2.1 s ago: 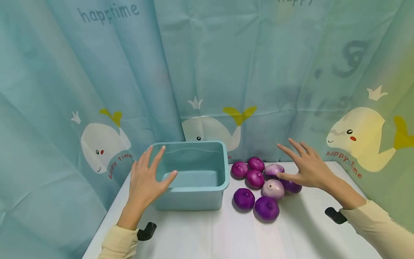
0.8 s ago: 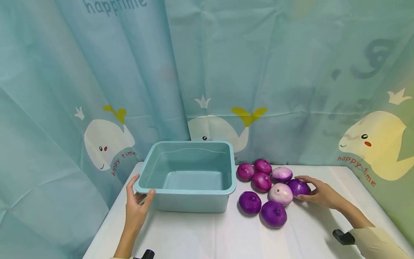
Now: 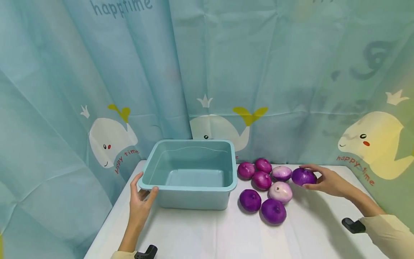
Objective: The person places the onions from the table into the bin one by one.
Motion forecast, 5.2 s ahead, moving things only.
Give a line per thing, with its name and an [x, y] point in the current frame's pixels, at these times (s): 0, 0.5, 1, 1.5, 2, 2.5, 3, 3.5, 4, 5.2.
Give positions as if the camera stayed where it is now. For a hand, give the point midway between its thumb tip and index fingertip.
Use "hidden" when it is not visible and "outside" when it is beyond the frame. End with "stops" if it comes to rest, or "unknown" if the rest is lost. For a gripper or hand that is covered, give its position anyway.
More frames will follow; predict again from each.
dark purple onion: [303, 177] [309, 151] [299, 142] [264, 137] [229, 141] [204, 149] [197, 154] [203, 177] stops
right hand: [303, 178] [309, 152] [299, 143] [263, 138] [227, 142] [201, 151] [195, 156] [195, 149] [222, 145] [282, 164]

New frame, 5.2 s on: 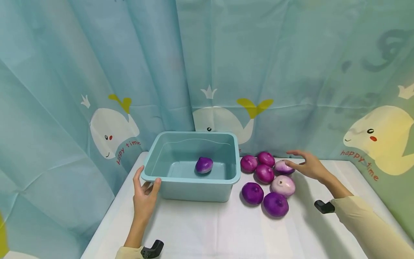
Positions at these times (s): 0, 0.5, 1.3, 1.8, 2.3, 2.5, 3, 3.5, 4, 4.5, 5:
purple and white onion: [284, 167] [285, 167] [285, 169] [290, 159] [296, 141] [298, 137] [295, 137] [280, 130] [242, 135] [211, 143] [195, 150]
right hand: [286, 159] [286, 164] [284, 166] [288, 156] [295, 141] [297, 137] [295, 137] [278, 130] [239, 132] [205, 140] [191, 147]

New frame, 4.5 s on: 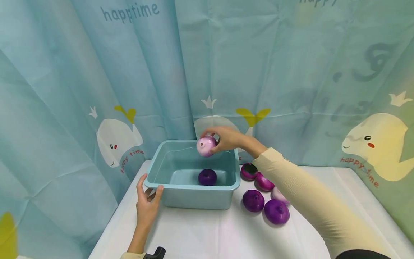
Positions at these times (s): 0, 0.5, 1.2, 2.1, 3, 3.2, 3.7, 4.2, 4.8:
purple and white onion: [207, 146] [193, 153] [183, 178] stops
right hand: [205, 146] [192, 153] [193, 149] [236, 156] [288, 185] [291, 188] [290, 191] [286, 191] [287, 193]

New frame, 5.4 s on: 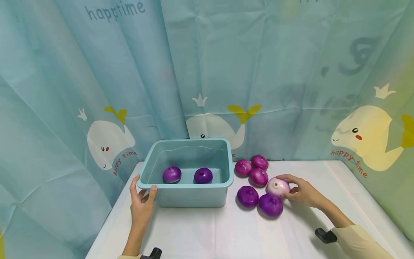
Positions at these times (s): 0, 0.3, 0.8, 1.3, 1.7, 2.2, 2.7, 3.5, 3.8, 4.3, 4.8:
purple and white onion: [278, 188] [278, 185] [284, 160] [283, 142] [281, 141] [262, 135] [229, 139] [193, 149] [192, 152] [189, 171] [189, 171]
right hand: [280, 188] [281, 185] [285, 162] [285, 145] [282, 143] [263, 136] [230, 140] [192, 150] [191, 152] [187, 148] [193, 145]

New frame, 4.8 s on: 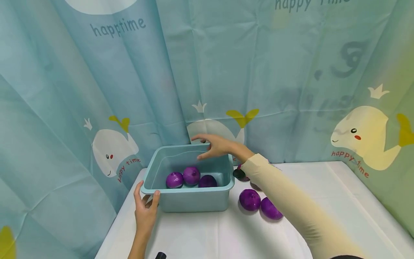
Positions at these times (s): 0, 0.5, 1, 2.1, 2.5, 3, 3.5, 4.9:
large dark purple onion: [271, 209] [271, 209] [271, 209] [271, 209] [271, 209] [271, 206] [271, 206] [277, 159]
right hand: [194, 150] [220, 152] [247, 164] [287, 188] [278, 197] [272, 206] [272, 209] [276, 160]

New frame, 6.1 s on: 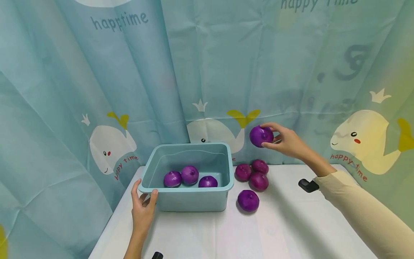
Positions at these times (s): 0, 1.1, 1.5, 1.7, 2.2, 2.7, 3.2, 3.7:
large dark purple onion: [261, 137] [196, 154] [194, 156] [195, 157] [195, 184] stops
right hand: [262, 137] [193, 152] [191, 155] [192, 156] [190, 159] [194, 154] [213, 148] [239, 151]

